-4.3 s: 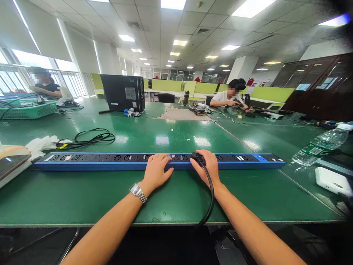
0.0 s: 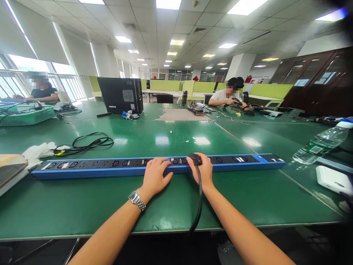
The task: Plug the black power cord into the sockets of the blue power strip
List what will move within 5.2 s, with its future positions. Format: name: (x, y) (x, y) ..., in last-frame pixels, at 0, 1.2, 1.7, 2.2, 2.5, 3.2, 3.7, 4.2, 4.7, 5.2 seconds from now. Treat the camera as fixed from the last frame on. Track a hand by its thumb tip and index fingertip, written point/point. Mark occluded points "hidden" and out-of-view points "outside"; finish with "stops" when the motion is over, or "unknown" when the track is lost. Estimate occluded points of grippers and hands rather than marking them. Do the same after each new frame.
black power cord with plug: (200, 188) (164, 188) (156, 190) (159, 190) (161, 188) (166, 190) (170, 191) (169, 190) (186, 185) (224, 186)
left hand: (171, 172)/(172, 165) (152, 157)/(153, 149) (162, 162)/(160, 154) (165, 163)/(163, 155) (166, 161)/(164, 157) (168, 163)/(166, 159) (170, 171)/(170, 157) (162, 166)/(167, 152) (170, 169)/(165, 148) (171, 170)/(166, 150)
right hand: (188, 159)/(193, 156) (167, 172)/(164, 168) unknown

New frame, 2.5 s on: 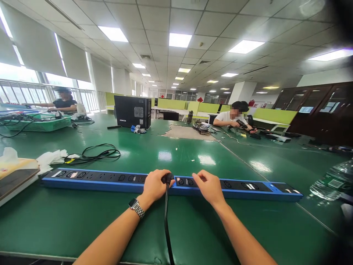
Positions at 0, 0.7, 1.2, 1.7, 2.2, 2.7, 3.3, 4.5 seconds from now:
black power cord with plug: (166, 210) (172, 213) (175, 214) (175, 212) (194, 210) (237, 216) (231, 215) (255, 222)
left hand: (173, 180)/(171, 174) (175, 181)/(173, 177) (177, 191)/(177, 176) (168, 184)/(174, 169) (176, 189)/(172, 165) stops
right hand: (194, 172)/(200, 183) (195, 177)/(195, 177) (195, 178)/(195, 177) (171, 182)/(171, 175) (183, 172)/(185, 168) (203, 174)/(201, 175) (200, 177)/(199, 177) (230, 174)/(230, 173)

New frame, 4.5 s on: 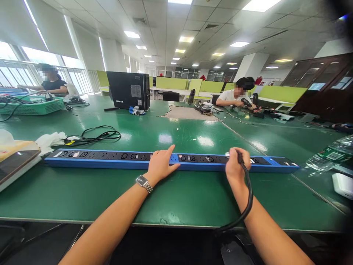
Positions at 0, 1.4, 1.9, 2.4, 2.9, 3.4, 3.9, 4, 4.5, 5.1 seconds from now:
black power cord with plug: (250, 190) (246, 187) (225, 187) (218, 187) (218, 187) (218, 187) (193, 189) (184, 189) (175, 184) (175, 186)
left hand: (178, 164)/(174, 146) (178, 164)/(173, 147) (178, 164)/(174, 146) (178, 164)/(174, 147) (178, 164)/(174, 147) (177, 164)/(174, 147) (183, 167)/(182, 151) (183, 168)/(185, 156) (170, 154)/(172, 147) (169, 158)/(173, 150)
right hand: (231, 150)/(231, 149) (216, 151)/(216, 149) (199, 154)/(199, 153) (196, 160)/(199, 154) (201, 161)/(203, 154) (200, 159)/(202, 156) (190, 163)/(192, 158) (188, 166)/(188, 160) (193, 163)/(191, 166) (195, 163)/(193, 167)

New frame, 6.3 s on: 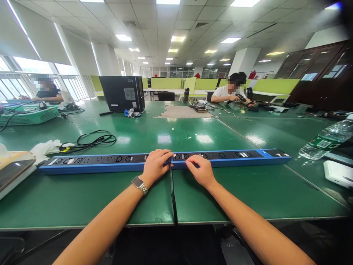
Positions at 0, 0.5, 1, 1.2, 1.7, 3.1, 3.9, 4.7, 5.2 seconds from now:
black power cord with plug: (172, 186) (173, 186) (173, 186) (173, 186) (172, 186) (117, 191) (131, 190) (164, 185) (169, 186)
left hand: (172, 164)/(174, 155) (168, 160)/(171, 153) (167, 160)/(172, 153) (168, 160)/(172, 153) (166, 160)/(171, 152) (137, 155)/(137, 150) (141, 160)/(141, 151) (170, 156)/(169, 150) (171, 164)/(171, 151)

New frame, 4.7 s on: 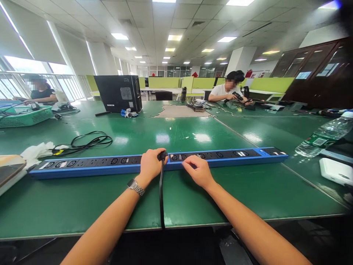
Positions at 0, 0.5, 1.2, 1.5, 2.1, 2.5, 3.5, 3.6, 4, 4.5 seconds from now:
black power cord with plug: (161, 187) (166, 187) (165, 187) (166, 188) (179, 189) (224, 185) (210, 184) (210, 184) (209, 184) (179, 189)
left hand: (166, 157)/(165, 151) (167, 165)/(168, 152) (164, 161)/(165, 152) (162, 160)/(165, 151) (170, 163)/(173, 157) (173, 164)/(172, 157) (167, 162)/(167, 159) (167, 162)/(167, 159) (166, 162)/(167, 158) (175, 167)/(175, 157)
right hand: (184, 162)/(184, 168) (183, 162)/(184, 168) (184, 163)/(184, 168) (181, 167)/(181, 172) (175, 170)/(178, 163) (201, 152)/(199, 149) (191, 157)/(192, 152) (191, 157)/(193, 150) (190, 156)/(195, 155) (178, 166)/(180, 160)

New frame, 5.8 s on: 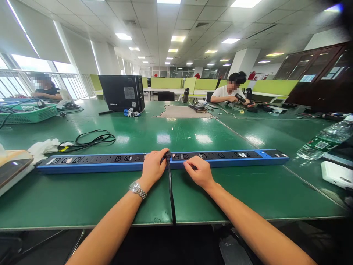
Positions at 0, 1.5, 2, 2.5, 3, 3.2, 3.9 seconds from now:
black power cord with plug: (170, 185) (144, 185) (125, 189) (130, 189) (130, 189) (131, 189) (150, 185)
left hand: (164, 159)/(168, 150) (147, 147)/(145, 141) (138, 157)/(138, 151) (140, 159)/(139, 152) (140, 160)/(138, 152) (139, 160)/(139, 152) (160, 154)/(159, 149)
right hand: (186, 162)/(186, 168) (184, 160)/(186, 153) stops

